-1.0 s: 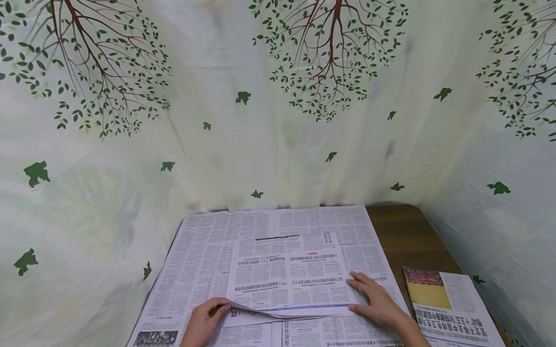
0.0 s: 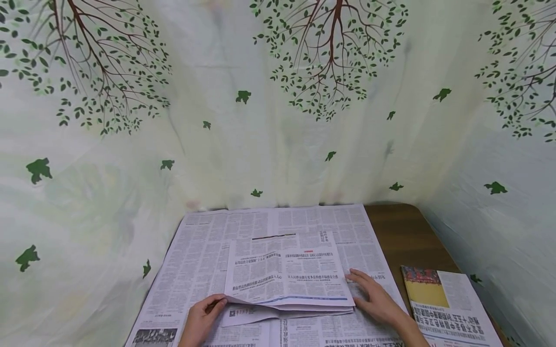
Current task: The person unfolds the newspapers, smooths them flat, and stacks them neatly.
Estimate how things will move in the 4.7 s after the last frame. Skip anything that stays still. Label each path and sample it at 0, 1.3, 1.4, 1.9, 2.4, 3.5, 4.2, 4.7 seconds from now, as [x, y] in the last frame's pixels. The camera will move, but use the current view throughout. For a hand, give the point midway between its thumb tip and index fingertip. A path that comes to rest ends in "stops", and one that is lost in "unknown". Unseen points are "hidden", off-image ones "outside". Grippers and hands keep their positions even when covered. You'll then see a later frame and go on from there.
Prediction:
newspaper with blue illustration: [286, 273] [289, 274] [290, 274] [291, 274] [292, 276] [292, 281] [295, 285] [298, 287]
left hand: [220, 298] [220, 297] [220, 296] [219, 297] [220, 294] [229, 285] [226, 281] [224, 271]
right hand: [340, 285] [343, 287] [344, 288] [346, 290] [346, 288] [351, 280] [346, 278] [350, 272]

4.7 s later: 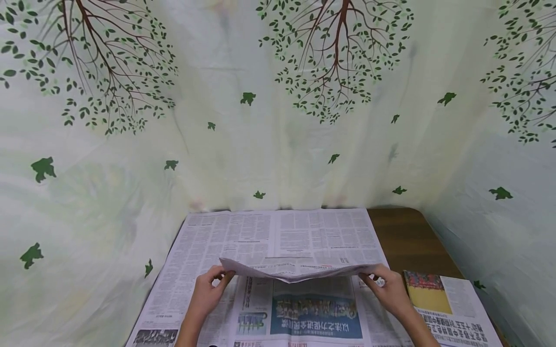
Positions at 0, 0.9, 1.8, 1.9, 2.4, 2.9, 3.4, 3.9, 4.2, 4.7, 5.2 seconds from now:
newspaper with blue illustration: [300, 289] [299, 286] [301, 284] [300, 284] [300, 283] [299, 280] stops
left hand: [227, 271] [224, 266] [231, 265] [231, 266] [235, 265] stops

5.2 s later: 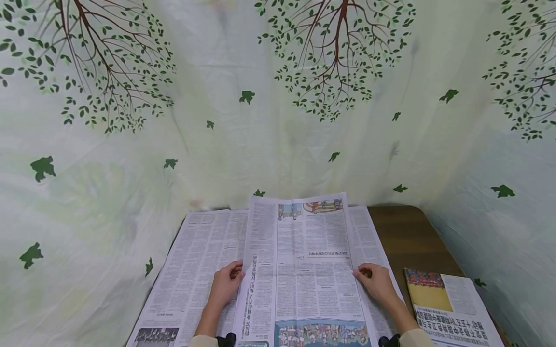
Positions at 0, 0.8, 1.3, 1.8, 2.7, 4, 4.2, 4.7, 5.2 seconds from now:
left hand: [237, 266] [237, 267] [239, 266] [239, 265] [242, 267] [281, 279] [290, 280] [315, 282] [334, 274]
right hand: [347, 271] [347, 271] [348, 269] [347, 268] [349, 283] [348, 282] [346, 283] stops

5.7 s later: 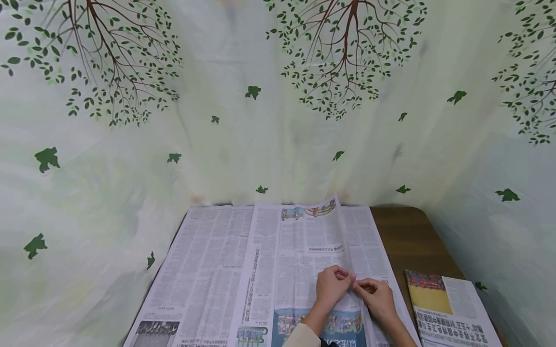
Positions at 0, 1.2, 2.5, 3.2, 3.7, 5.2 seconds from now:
newspaper with blue illustration: [301, 272] [304, 274] [306, 275] [313, 274] [316, 273] [309, 274]
left hand: [343, 275] [334, 275] [326, 280] [299, 274] [281, 273] [247, 273]
right hand: [345, 285] [348, 280] [347, 281] [353, 279] [356, 279] [365, 279]

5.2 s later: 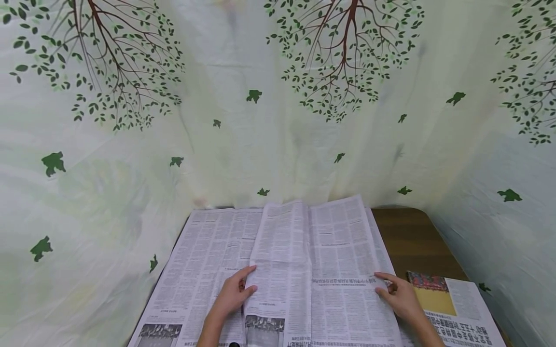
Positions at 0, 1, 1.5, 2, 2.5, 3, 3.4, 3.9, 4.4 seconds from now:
newspaper with blue illustration: [311, 276] [300, 277] [293, 276] [287, 276] [283, 277] [281, 277] stops
left hand: [249, 275] [226, 279] [215, 281] [201, 288] [189, 290] [173, 294] [165, 298] [156, 305] [151, 304]
right hand: [367, 281] [377, 284] [380, 286] [383, 285] [384, 284] [387, 285] [388, 284] [385, 286] [381, 285]

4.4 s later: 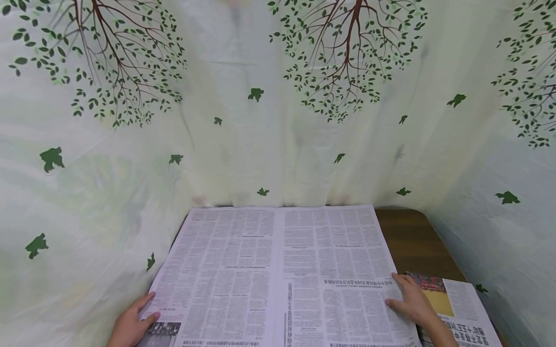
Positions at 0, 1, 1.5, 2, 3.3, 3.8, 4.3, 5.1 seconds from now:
folded newspaper with yellow and red photo: [453, 314] [453, 314] [453, 314] [453, 314] [453, 314] [451, 312] [448, 310] [420, 288]
left hand: [149, 303] [158, 293] [208, 289] [209, 293] [209, 293] [209, 292] [209, 292] [227, 291]
right hand: [380, 286] [375, 282] [370, 294] [372, 297] [406, 322] unknown

